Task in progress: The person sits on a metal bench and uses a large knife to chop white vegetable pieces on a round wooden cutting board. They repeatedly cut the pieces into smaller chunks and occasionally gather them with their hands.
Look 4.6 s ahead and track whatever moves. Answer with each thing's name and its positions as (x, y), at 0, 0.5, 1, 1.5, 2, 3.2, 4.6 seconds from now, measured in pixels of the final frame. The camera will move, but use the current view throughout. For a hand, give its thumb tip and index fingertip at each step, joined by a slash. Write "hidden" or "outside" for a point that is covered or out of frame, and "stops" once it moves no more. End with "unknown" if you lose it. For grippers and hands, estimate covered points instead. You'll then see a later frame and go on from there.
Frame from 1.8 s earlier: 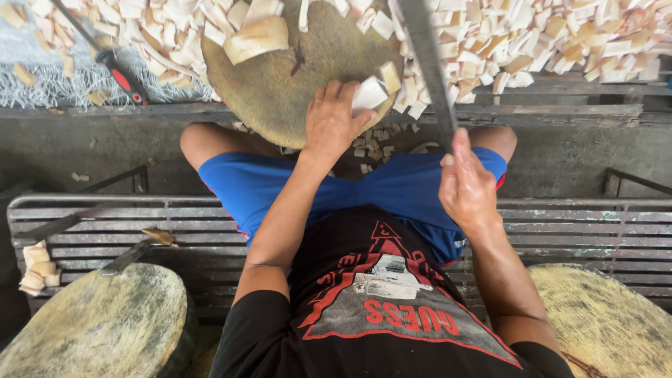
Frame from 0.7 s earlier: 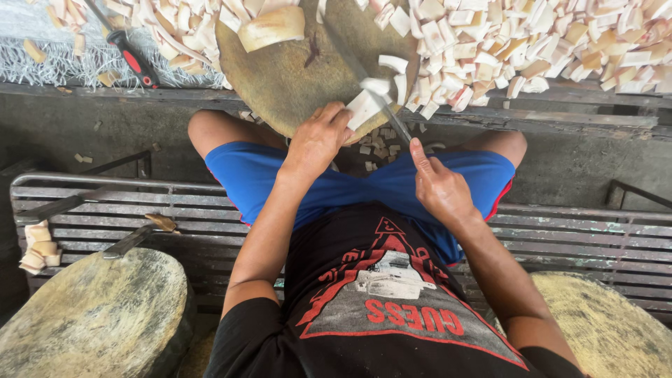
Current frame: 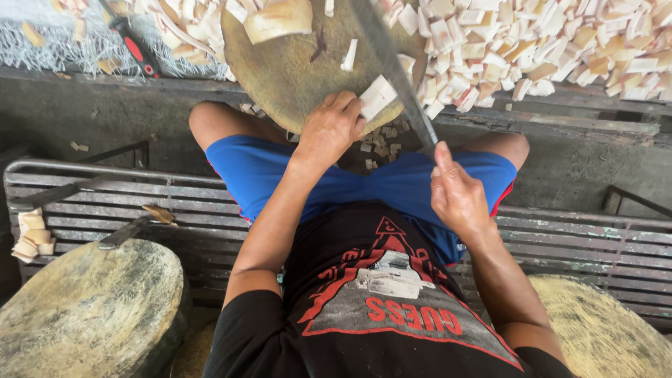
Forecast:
large knife: (395, 73) (380, 92) (365, 91) (388, 117) (589, 1) (434, 62) (405, 65)
white vegetable strip: (374, 99) (370, 101) (358, 104) (371, 93) hidden hidden hidden
curved white vegetable strip: (330, 5) (330, 5) (330, 5) (330, 5) outside (385, 87) (372, 93)
left hand: (365, 125)/(359, 107) (363, 119)/(354, 107) (361, 128)/(350, 107) (281, 49)/(270, 26) outside (364, 113)/(364, 84) (369, 106)/(361, 80)
right hand: (438, 174)/(443, 143) (436, 185)/(432, 158) (428, 182)/(420, 152) (456, 170)/(443, 148) (575, 69)/(595, 31) (464, 166)/(472, 135) (443, 175)/(451, 144)

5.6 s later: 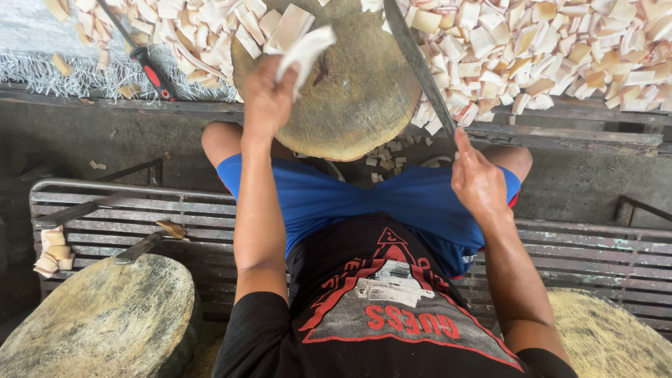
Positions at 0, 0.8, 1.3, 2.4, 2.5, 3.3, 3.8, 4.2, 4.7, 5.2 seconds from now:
large knife: (418, 65) (504, 86) (440, 79) (387, 99) (423, 79) (380, 114) (470, 40) (433, 60) (436, 69) (404, 82)
wide yellowish vegetable slice: (304, 53) (379, 104) (378, 106) (373, 112) (371, 110) (372, 103) hidden hidden hidden hidden
rectangular white vegetable piece: (291, 27) (291, 27) (291, 27) (291, 27) (291, 27) (291, 27) (311, 36) (356, 65) (393, 106) (386, 111)
left hand: (297, 66)/(295, 61) (355, 131)/(363, 98) (366, 131)/(364, 104) (371, 131)/(366, 119) (371, 132)/(363, 120) (289, 56)/(273, 21) (315, 73)/(295, 35) (343, 92)/(346, 81) (383, 127)/(386, 100) (373, 131)/(371, 112)
right hand: (457, 159)/(459, 129) (474, 167)/(493, 151) (449, 175)/(456, 150) (437, 182)/(436, 153) (453, 182)/(464, 156) (447, 175)/(437, 148) (485, 131)/(496, 95) (454, 158)/(464, 125) (461, 162)/(471, 132) (449, 176)/(449, 145)

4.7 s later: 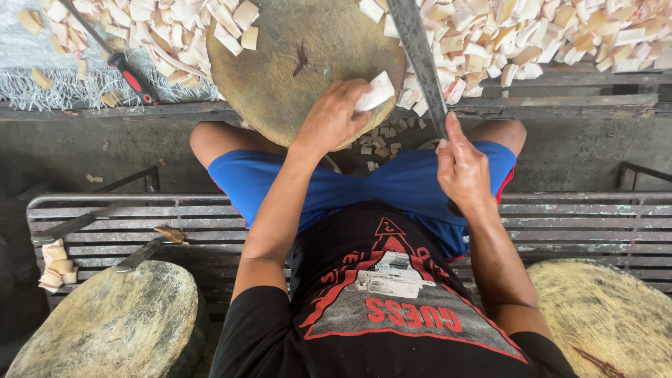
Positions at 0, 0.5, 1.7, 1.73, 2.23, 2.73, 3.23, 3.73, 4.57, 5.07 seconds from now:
large knife: (417, 53) (385, 69) (413, 71) (401, 74) (344, 103) outside outside outside stops
rectangular white vegetable piece: (374, 92) (367, 98) (356, 108) (355, 108) (347, 114) hidden hidden hidden hidden hidden
left hand: (367, 115)/(367, 87) (357, 120)/(353, 101) (362, 125)/(347, 109) (362, 126)/(345, 109) (321, 120)/(311, 115) (296, 64)/(279, 39) (166, 61)/(157, 43) (189, 47)/(171, 32) outside outside
right hand: (448, 144)/(455, 113) (436, 159)/(433, 128) (435, 169)/(441, 143) (432, 170)/(437, 144) (432, 187)/(423, 158) (431, 69)/(435, 30) (314, 28)/(304, 14) outside outside unknown

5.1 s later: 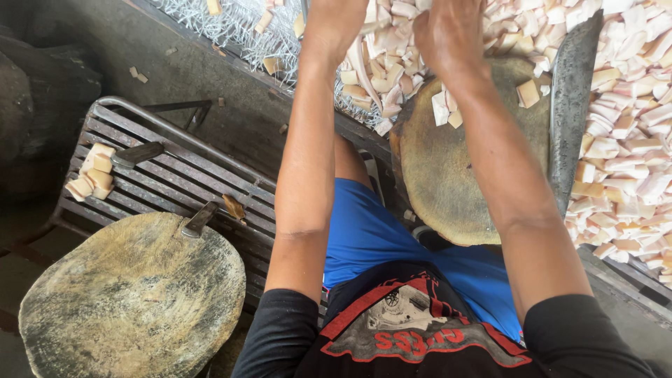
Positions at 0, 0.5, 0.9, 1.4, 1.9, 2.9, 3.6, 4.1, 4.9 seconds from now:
large knife: (570, 100) (570, 100) (570, 100) (570, 100) (570, 100) (595, 195) outside (660, 303) (645, 298)
long flat vegetable strip: hidden hidden hidden hidden outside hidden (550, 221) (567, 213) (554, 248)
pointed white vegetable strip: hidden hidden hidden hidden hidden hidden hidden (540, 180) (564, 199)

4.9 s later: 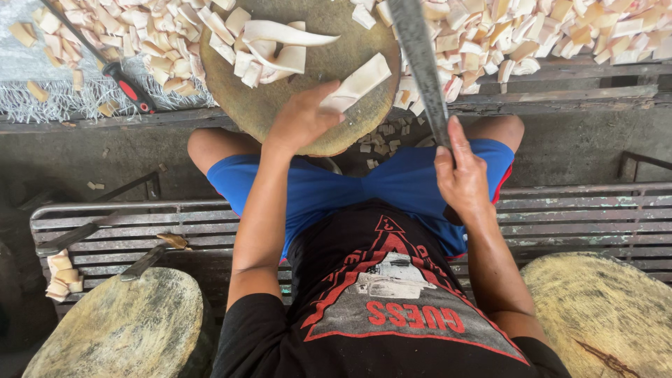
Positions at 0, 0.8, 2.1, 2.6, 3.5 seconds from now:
large knife: (420, 61) (420, 59) (404, 59) (409, 62) (386, 71)
long flat vegetable strip: (357, 83) (372, 87) (354, 100) (356, 98) (348, 100)
left hand: (342, 118)/(340, 83) (351, 116)/(353, 80) (335, 129)/(336, 102) (338, 120)/(341, 105) (334, 111)/(336, 106)
right hand: (443, 151)/(456, 118) (450, 152)/(455, 122) (441, 151)/(445, 120) (443, 157)/(447, 129) (429, 174)/(431, 146)

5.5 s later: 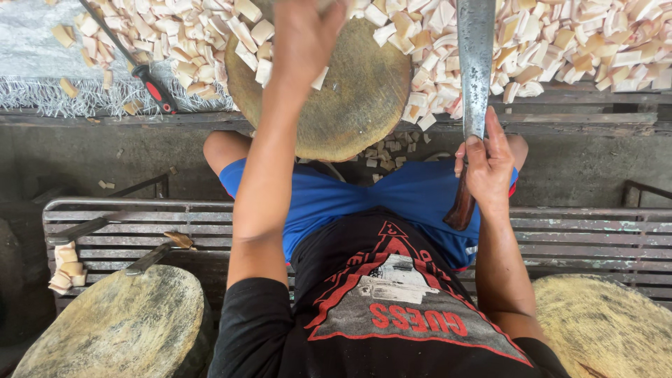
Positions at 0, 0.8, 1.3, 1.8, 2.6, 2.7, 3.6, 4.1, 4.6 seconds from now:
large knife: (475, 58) (421, 65) (447, 69) (431, 75) (396, 75) (411, 75) (391, 74) (388, 59) (399, 62)
pointed white vegetable strip: hidden (363, 91) (382, 96) (368, 106) (363, 109) (364, 109) hidden hidden hidden
short curled vegetable piece: (279, 56) (279, 56) (279, 56) (279, 56) (279, 56) (279, 56) (287, 70) (326, 56) (369, 95)
left hand: (347, 26)/(351, 4) (359, 102)/(364, 85) (358, 124)/(364, 93) (337, 130)/(350, 110) (341, 120)/(353, 110) (344, 119)/(352, 111) (293, 73)/(287, 61) (318, 76)/(320, 43) (361, 119)/(362, 104)
right hand: (472, 142)/(490, 108) (447, 163)/(452, 123) (462, 161)/(474, 135) (453, 169)/(462, 141) (441, 172)/(443, 140) (441, 174)/(449, 146) (441, 167)/(439, 137) (441, 148)/(437, 118) (442, 155)/(446, 123)

